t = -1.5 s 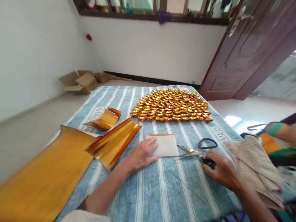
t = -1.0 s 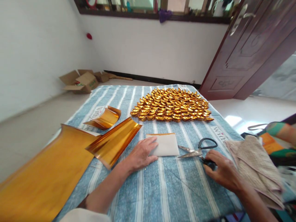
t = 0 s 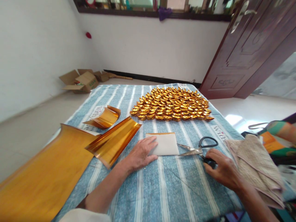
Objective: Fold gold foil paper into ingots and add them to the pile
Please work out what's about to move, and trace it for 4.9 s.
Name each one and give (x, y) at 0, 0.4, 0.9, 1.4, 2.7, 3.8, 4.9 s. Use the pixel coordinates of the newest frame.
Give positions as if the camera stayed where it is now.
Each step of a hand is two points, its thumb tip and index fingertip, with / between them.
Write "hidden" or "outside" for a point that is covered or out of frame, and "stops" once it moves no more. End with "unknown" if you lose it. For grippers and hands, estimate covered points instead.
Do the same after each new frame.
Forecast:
black-handled scissors: (198, 151) (198, 152) (199, 153) (195, 150) (191, 149) (190, 151) (190, 154)
left hand: (155, 158)/(158, 145) (155, 157)/(159, 145) (155, 157)/(159, 145) (158, 155)/(161, 145) (168, 150)/(170, 139) (170, 149)/(171, 139) (167, 146)/(171, 140)
right hand: (207, 162)/(205, 161) (207, 163)/(206, 161) (209, 164)/(207, 163) (205, 160)/(203, 159) (198, 155)/(199, 161) (196, 157)/(198, 163) (197, 160)/(199, 166)

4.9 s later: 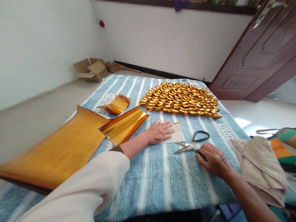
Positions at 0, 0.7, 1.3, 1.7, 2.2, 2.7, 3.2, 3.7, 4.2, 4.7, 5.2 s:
black-handled scissors: (193, 146) (187, 146) (181, 145) (180, 145) (177, 147) (178, 151) (196, 151) (186, 148) (173, 147) (173, 151) (210, 139)
right hand: (199, 153)/(200, 158) (194, 153)/(195, 158) (188, 151)/(190, 157) (187, 152)/(189, 159) (183, 154)/(186, 160) (184, 157)/(186, 163) (202, 160)/(201, 162) (193, 155)/(193, 159) (179, 153)/(181, 158) (181, 157)/(182, 163) (209, 144)/(210, 147)

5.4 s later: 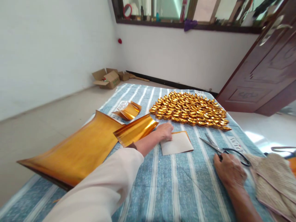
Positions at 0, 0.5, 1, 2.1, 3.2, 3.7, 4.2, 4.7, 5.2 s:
folded white-backed gold foil paper: (176, 143) (174, 150) (172, 148) (170, 137) (130, 108) (129, 111) stops
long gold foil sheet: (135, 130) (135, 130) (135, 130) (135, 130) (135, 130) (135, 130) (135, 130) (135, 133) (158, 146)
left hand: (170, 139)/(171, 135) (169, 142)/(170, 142) (168, 141)/(166, 140) (162, 137)/(163, 136) (121, 107)/(124, 104) unknown
right hand: (217, 154)/(220, 159) (192, 152)/(181, 145) (187, 148)/(183, 150) (175, 137)/(175, 137) (176, 136)/(174, 139) (175, 139)/(174, 141) (175, 140)/(173, 142) (172, 144)/(170, 143) (170, 148)/(163, 147)

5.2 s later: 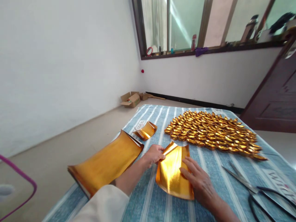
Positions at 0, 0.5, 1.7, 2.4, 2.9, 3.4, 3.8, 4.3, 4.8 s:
long gold foil sheet: (174, 171) (182, 171) (183, 167) (183, 168) (183, 169) (183, 170) stops
left hand: (164, 158)/(169, 155) (172, 173)/(172, 181) (187, 181)/(188, 172) (191, 187)/(189, 172) (193, 193)/(188, 172) (195, 200)/(189, 173) (197, 206)/(189, 173) (195, 215)/(195, 183) (169, 203)/(175, 186)
right hand: (188, 174)/(180, 171) (196, 182)/(194, 186) (197, 171)/(197, 160) (197, 171)/(197, 165) (197, 172)/(196, 169) (192, 177)/(190, 176) (193, 182)/(192, 173) (205, 184)/(201, 176) (204, 183)/(201, 176)

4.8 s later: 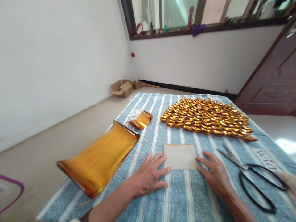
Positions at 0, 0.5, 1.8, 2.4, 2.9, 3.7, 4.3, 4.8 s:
black-handled scissors: (243, 166) (243, 166) (225, 168) (215, 165) (211, 164) (212, 168) (209, 169) (206, 170)
long gold foil sheet: (180, 157) (182, 154) (184, 152) (184, 153) stops
left hand: (167, 186)/(172, 171) (178, 156)/(180, 152) (188, 160)/(185, 140) (188, 159)/(184, 142) (190, 161)/(189, 152) unknown
right hand: (199, 165)/(196, 159) (198, 163)/(195, 156) (236, 180)/(236, 181) (227, 177)/(225, 178) (218, 171)/(220, 176) (221, 174)/(225, 184) (217, 175)/(220, 183) (214, 176)/(217, 184)

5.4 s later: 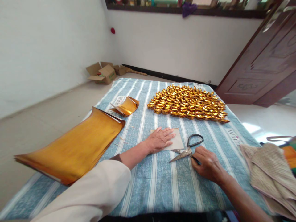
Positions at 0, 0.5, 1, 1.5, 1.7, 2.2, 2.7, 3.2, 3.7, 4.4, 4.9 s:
black-handled scissors: (187, 152) (182, 148) (178, 151) (171, 155) (170, 157) (164, 158) (158, 158) (200, 149) (229, 141) (205, 115) (205, 115)
left hand: (172, 143)/(176, 136) (172, 143)/(176, 136) (173, 143)/(176, 136) (173, 144)/(176, 137) (173, 144)/(176, 136) (173, 144)/(176, 137) (173, 143)/(176, 135) (171, 142)/(173, 133) (170, 156)/(169, 140) (166, 153)/(166, 139) (164, 152)/(165, 139)
right hand: (194, 156)/(196, 163) (189, 154)/(191, 160) (187, 155)/(189, 162) (184, 156)/(186, 162) (183, 158)/(185, 165) (180, 158)/(181, 165) (176, 158)/(178, 164) (209, 155)/(208, 157) (221, 144)/(226, 147) (171, 133)/(170, 128) (171, 131)/(171, 127)

